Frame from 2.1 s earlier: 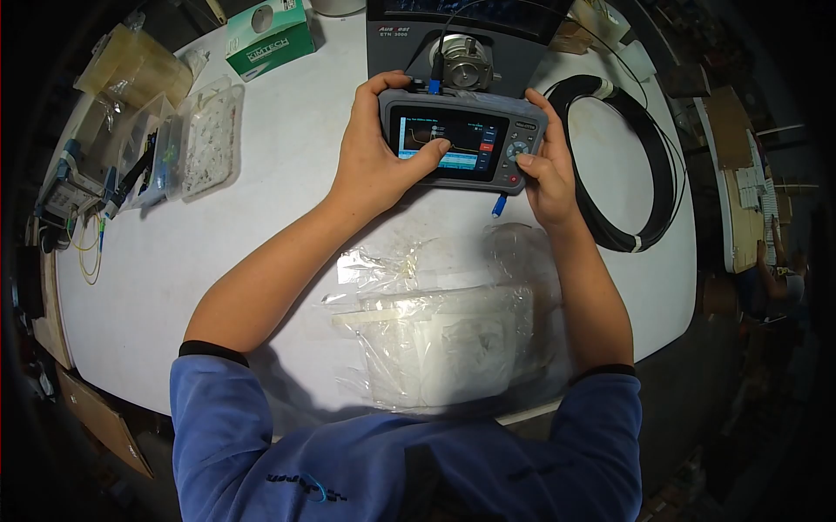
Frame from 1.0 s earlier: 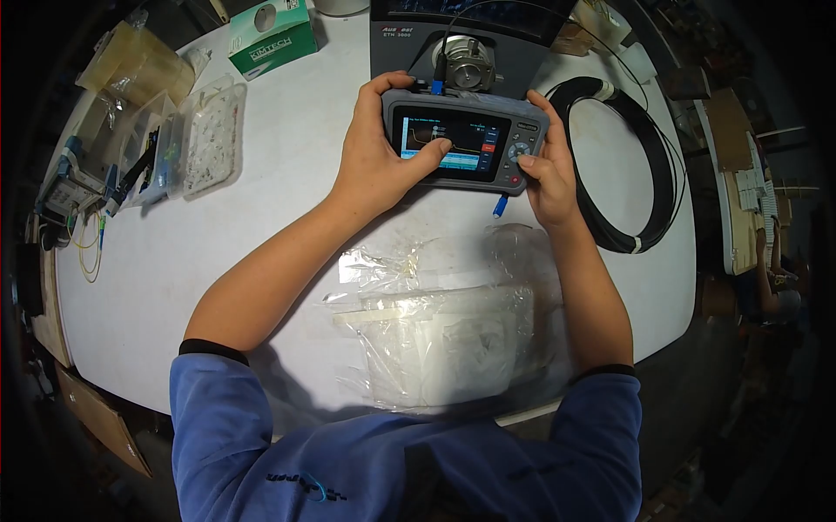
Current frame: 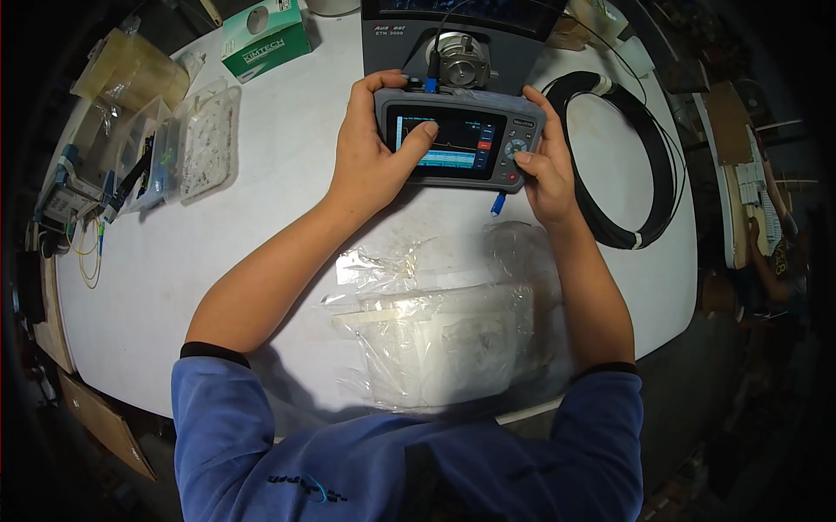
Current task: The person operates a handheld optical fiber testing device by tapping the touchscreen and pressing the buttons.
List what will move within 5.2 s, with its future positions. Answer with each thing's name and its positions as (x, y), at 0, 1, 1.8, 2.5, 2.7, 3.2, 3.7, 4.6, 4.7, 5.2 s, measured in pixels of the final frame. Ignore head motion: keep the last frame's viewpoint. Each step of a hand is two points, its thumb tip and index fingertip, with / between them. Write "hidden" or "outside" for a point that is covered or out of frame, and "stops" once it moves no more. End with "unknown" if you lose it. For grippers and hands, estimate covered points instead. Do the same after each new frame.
left hand: (428, 125)/(402, 80) (415, 123)/(401, 83) (410, 122)/(402, 85) (387, 113)/(404, 83) (403, 121)/(405, 85) (410, 125)/(403, 86) stops

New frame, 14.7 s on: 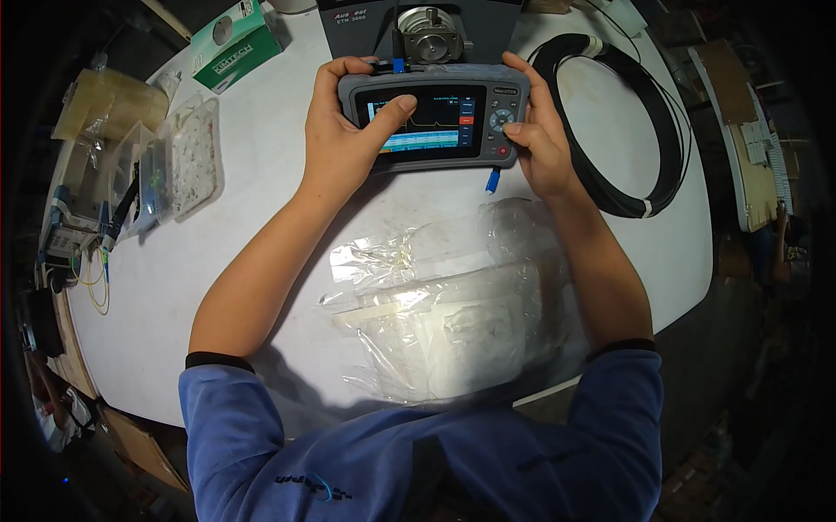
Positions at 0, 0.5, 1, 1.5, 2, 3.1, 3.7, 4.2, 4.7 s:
left hand: (413, 101)/(369, 69) (408, 98)/(369, 69) (382, 103)/(366, 66) (382, 105)/(367, 67) (382, 107)/(370, 67) (354, 96)/(370, 67) (357, 96)/(369, 67) (336, 81)/(371, 67) (332, 81)/(369, 68)
right hand: (511, 126)/(505, 59) (511, 126)/(505, 60) (509, 123)/(507, 60) (500, 114)/(506, 59) (492, 101)/(500, 61) (517, 124)/(503, 59) (517, 124)/(502, 59) (515, 128)/(505, 60) (508, 132)/(513, 53)

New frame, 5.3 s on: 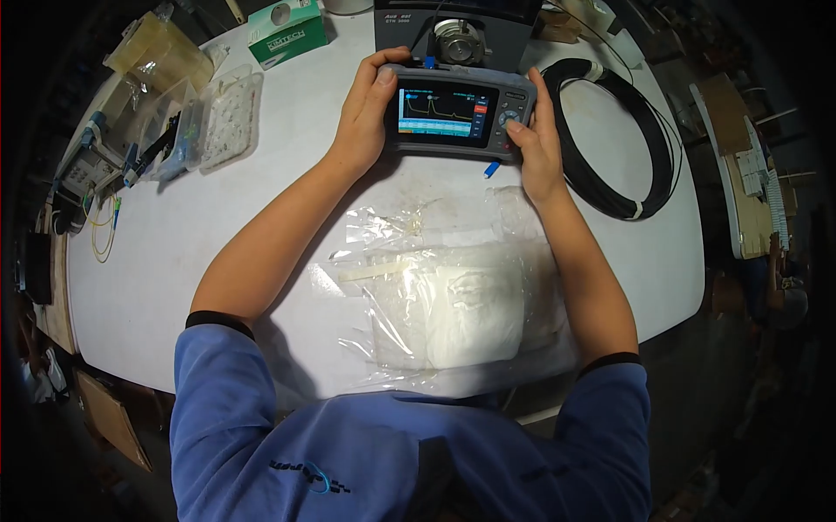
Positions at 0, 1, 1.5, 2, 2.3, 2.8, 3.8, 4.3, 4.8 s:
left hand: (389, 68)/(406, 53) (407, 78)/(407, 52) (410, 88)/(402, 49) (423, 95)/(403, 49) (423, 95)/(403, 49) (415, 96)/(403, 50) (413, 93)/(401, 49) (409, 94)/(402, 50) (413, 105)/(402, 50)
right hand: (510, 125)/(533, 71) (501, 116)/(532, 72) (499, 116)/(530, 75) (500, 111)/(528, 73) (488, 107)/(525, 72) (518, 127)/(525, 73) stops

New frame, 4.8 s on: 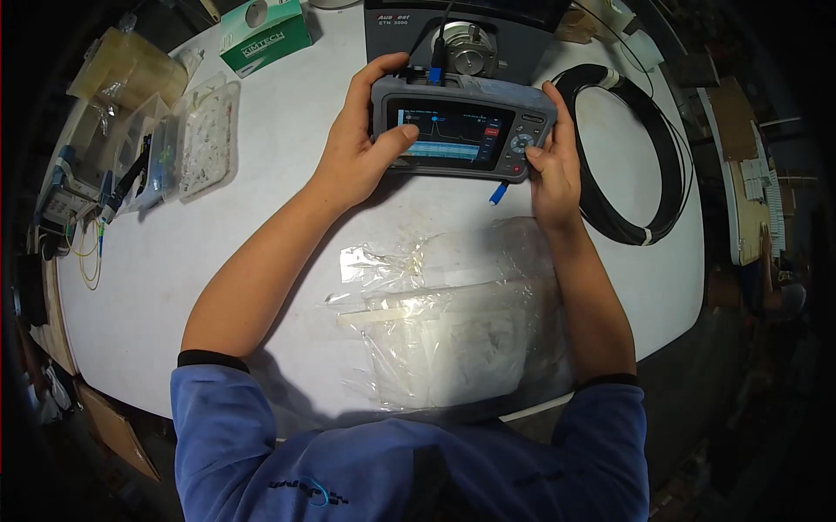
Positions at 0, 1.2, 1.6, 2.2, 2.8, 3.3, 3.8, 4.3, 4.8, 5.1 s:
left hand: (414, 131)/(400, 59) (436, 144)/(378, 47) (414, 123)/(390, 51) (407, 122)/(391, 52) (401, 133)/(393, 54) (405, 132)/(393, 54) (429, 155)/(381, 46) (439, 158)/(375, 44) (438, 150)/(382, 49) (436, 147)/(382, 48)
right hand: (534, 153)/(543, 87) (520, 153)/(542, 87) (526, 148)/(542, 87) (525, 153)/(541, 88) (525, 148)/(542, 87) (520, 131)/(540, 86) (517, 140)/(540, 87) (523, 150)/(541, 87) stops

